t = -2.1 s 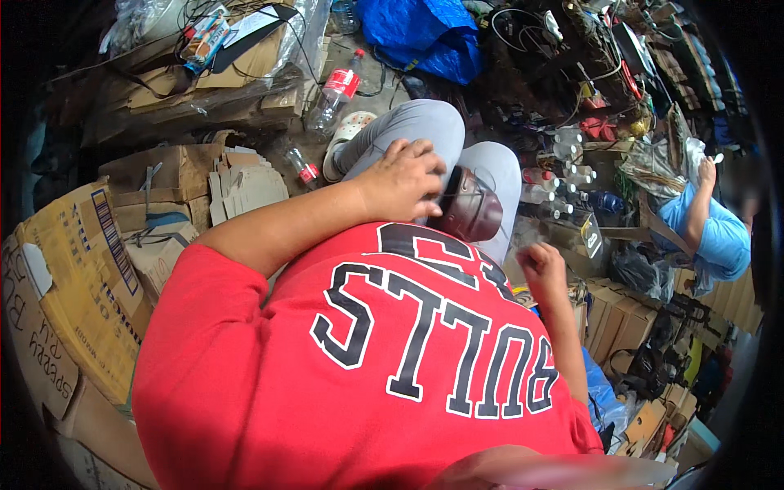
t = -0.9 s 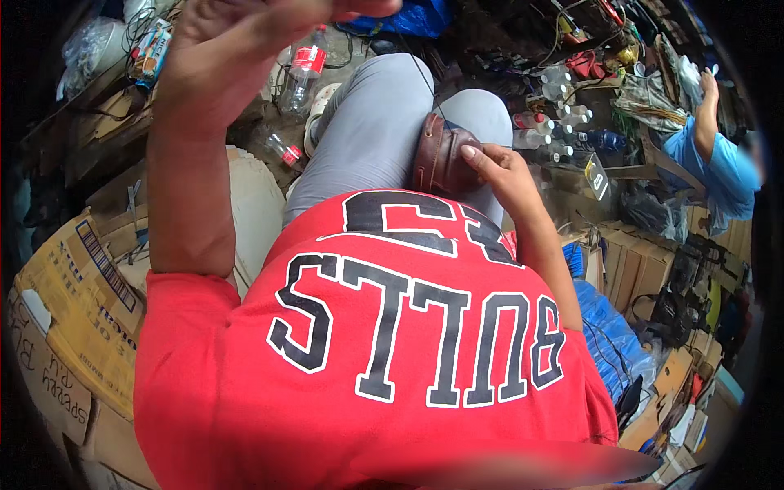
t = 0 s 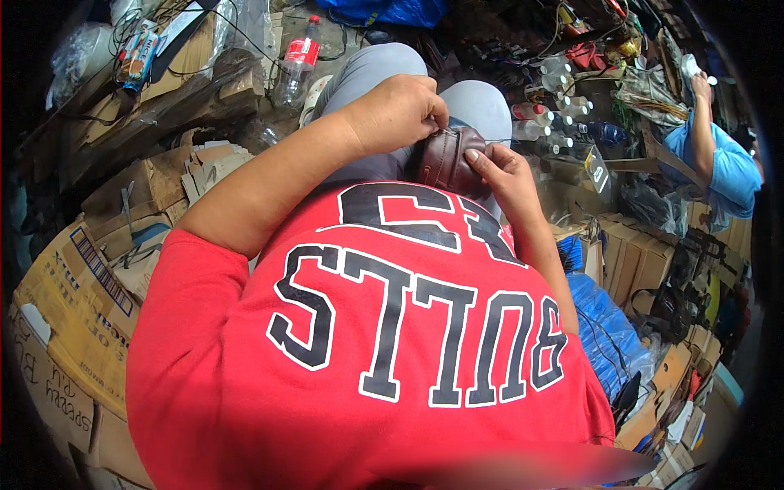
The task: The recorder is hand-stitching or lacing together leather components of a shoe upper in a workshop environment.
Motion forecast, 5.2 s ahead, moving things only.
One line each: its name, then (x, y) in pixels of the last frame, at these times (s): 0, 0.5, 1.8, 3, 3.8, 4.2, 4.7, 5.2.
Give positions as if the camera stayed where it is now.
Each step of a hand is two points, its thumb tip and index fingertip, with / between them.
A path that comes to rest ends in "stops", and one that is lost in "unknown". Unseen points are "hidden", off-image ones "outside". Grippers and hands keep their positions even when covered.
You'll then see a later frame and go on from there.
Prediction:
brown and navy leather shoe upper: (453, 159) (437, 160) (446, 151) (410, 146) (410, 146) (410, 146) (382, 121) (408, 97)
dark stitching thread with needles: (441, 126) hidden (484, 133) (483, 152) (521, 113) (462, 100) (271, 31) outside
left hand: (433, 127)/(441, 124) (430, 127)/(441, 128) (447, 181)/(454, 124) (515, 112)/(496, 121) (520, 109)/(514, 110) outside/(454, 7) outside outside
right hand: (469, 154)/(472, 166) (468, 153)/(464, 157) (466, 166)/(462, 156) (537, 147)/(527, 134) (562, 100)/(562, 89) (562, 125)/(549, 107) (424, 111)/(428, 116) (531, 34)/(504, 12)

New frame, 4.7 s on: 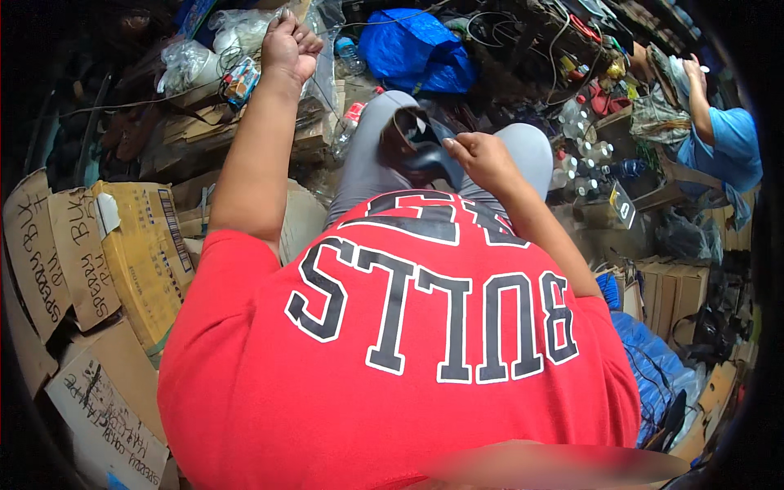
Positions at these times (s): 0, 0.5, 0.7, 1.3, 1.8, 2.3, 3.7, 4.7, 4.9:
brown and navy leather shoe upper: (420, 147) (437, 129) (437, 129) (437, 129) (437, 129) (443, 133) (445, 140) stops
dark stitching thread with needles: (343, 83) (420, 39) (461, 22) (494, 83) (483, 61) (330, 88) (403, 121) stops
left hand: (288, 10)/(294, 24) (348, 0)/outside outside (474, 70)/(476, 81) (436, 20)/(448, 28) (295, 11)/(295, 18) (341, 127)/(341, 128) (295, 251)/(293, 249) (374, 125)/(370, 116)
right hand: (451, 142)/(456, 151) (504, 67)/(490, 58) (446, 44)/(435, 48) (511, 77)/(510, 80) (527, 61)/(512, 60) (523, 143)/(524, 160) (556, 91)/(559, 94) (574, 101)/(578, 110) (609, 148)/(607, 157)

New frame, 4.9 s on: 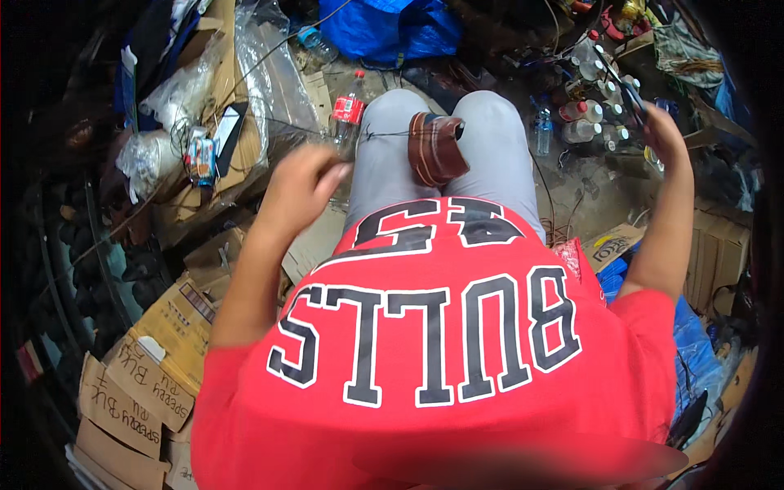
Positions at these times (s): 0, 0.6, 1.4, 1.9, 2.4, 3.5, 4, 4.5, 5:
brown and navy leather shoe upper: (437, 149) (437, 149) (437, 149) (437, 149) (437, 149) (480, 100) (531, 130) (536, 148) (550, 153)
blue-handled scissors: (627, 93) (536, 154) (493, 136) (556, 106) (571, 185) (562, 200) hidden hidden hidden
dark stitching thread with needles: (382, 135) (408, 118) (438, 111) hidden hidden hidden hidden hidden hidden
left hand: (342, 172)/(336, 161) (410, 128)/(406, 119) (407, 130)/(402, 126) (165, 72)/(162, 71) (178, 141)/(171, 137) (477, 183)/(478, 172) (518, 213)/(526, 187) (548, 157)/(533, 122) (555, 142)/(549, 122)
right hand: (639, 105)/(638, 117) (552, 199)/(558, 155) (518, 167)/(519, 128) (562, 143)/(569, 120) (566, 194)/(577, 199) (538, 185)/(543, 183) (557, 113)/(549, 97) (571, 128)/(565, 105) (592, 138)/(591, 122)

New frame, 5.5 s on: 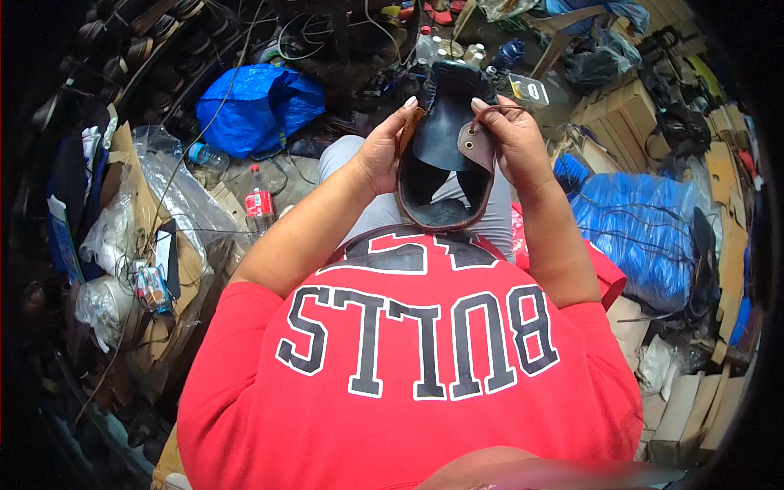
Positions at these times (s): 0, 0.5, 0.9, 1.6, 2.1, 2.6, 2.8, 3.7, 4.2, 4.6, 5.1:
brown and navy leather shoe upper: (448, 147) (463, 153) (462, 152) (462, 158) (460, 157) (460, 157) (460, 156) (459, 158) (531, 151) (555, 262) (559, 330)
left hand: (409, 98)/(444, 113) (439, 105)/(466, 123) (441, 106)/(446, 107) (439, 124)/(447, 118) (427, 113)/(431, 113) (426, 113)/(432, 115) (428, 116)/(434, 110) (433, 119)/(436, 119) (427, 119)/(448, 95) (492, 179)/(511, 179) (501, 189)/(512, 190)
right hand: (479, 107)/(471, 106) (493, 111)/(492, 105) (487, 118)/(491, 107) (485, 122)/(489, 110) (485, 120)/(490, 108) (483, 120)/(487, 109) (488, 117)/(490, 111) (487, 121)/(486, 116) (582, 132)/(582, 116) unknown

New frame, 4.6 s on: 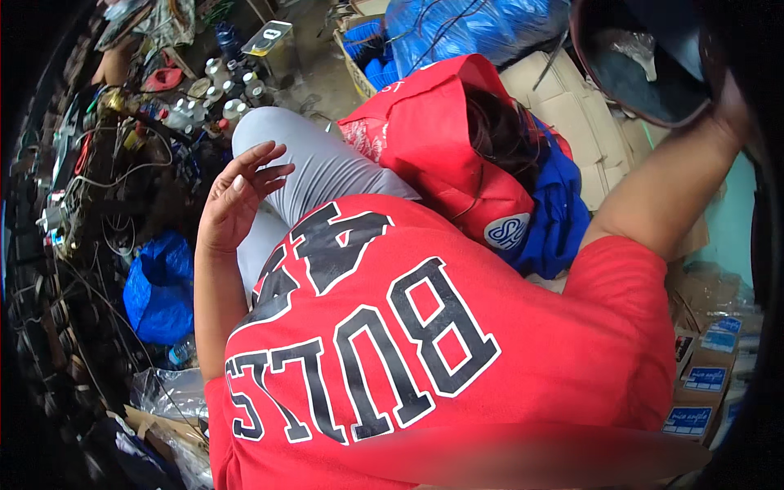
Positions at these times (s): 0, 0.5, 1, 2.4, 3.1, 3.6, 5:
brown and navy leather shoe upper: (398, 128) (502, 149) (509, 143) hidden hidden hidden hidden
left hand: (239, 180)/(271, 142) (254, 173)/(282, 146) (264, 178)/(275, 156) (264, 340)/(245, 346) (257, 469)/(246, 470) (257, 481)/(253, 485) (256, 346)/(223, 354)

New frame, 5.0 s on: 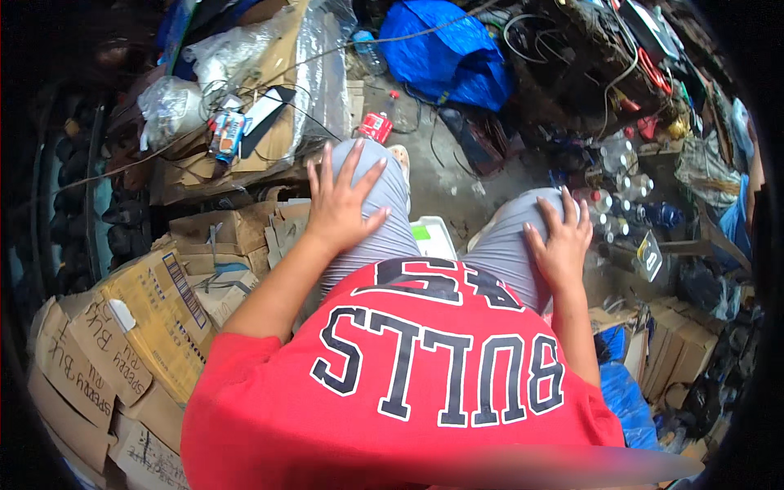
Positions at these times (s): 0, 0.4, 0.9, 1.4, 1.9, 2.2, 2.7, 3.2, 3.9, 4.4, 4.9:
brown and navy leather shoe upper: (475, 137) (475, 137) (475, 137) (472, 137) (461, 115) (472, 189) (427, 248) (388, 228) (424, 152) (501, 299) (505, 264)
left hand: (384, 209)/(381, 163) (443, 138)/(450, 121) (492, 187)/(481, 162) (459, 197)/(455, 184) (471, 121)/(461, 115) (468, 172)/(475, 144) (419, 210)/(445, 179) (384, 208)/(401, 170) (409, 135)/(407, 123) (471, 283)/(479, 270) (513, 288)/(516, 279)
right hand: (533, 228)/(546, 201) (486, 163)/(498, 147) (497, 162)/(508, 158) (476, 162)/(484, 163) (483, 145)/(475, 148) (525, 192)/(528, 180) (448, 179)/(458, 170) (647, 192)/(651, 192) unknown

